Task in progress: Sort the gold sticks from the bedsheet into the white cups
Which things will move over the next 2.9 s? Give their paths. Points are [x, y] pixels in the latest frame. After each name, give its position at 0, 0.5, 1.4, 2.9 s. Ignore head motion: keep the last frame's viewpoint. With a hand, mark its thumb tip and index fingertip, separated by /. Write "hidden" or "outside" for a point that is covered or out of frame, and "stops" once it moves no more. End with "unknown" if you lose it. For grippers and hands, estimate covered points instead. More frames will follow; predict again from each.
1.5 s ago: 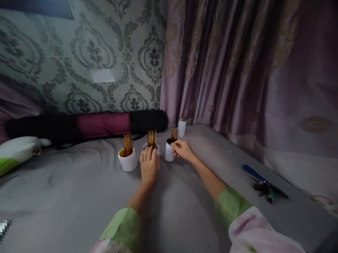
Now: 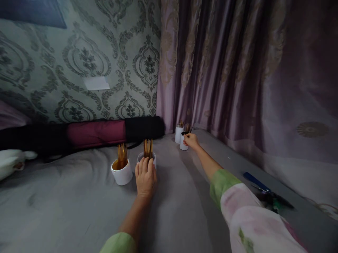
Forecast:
right hand: [183, 136]/[183, 137] [182, 135]/[183, 136] [185, 136]/[183, 134] [154, 156]/[151, 157]

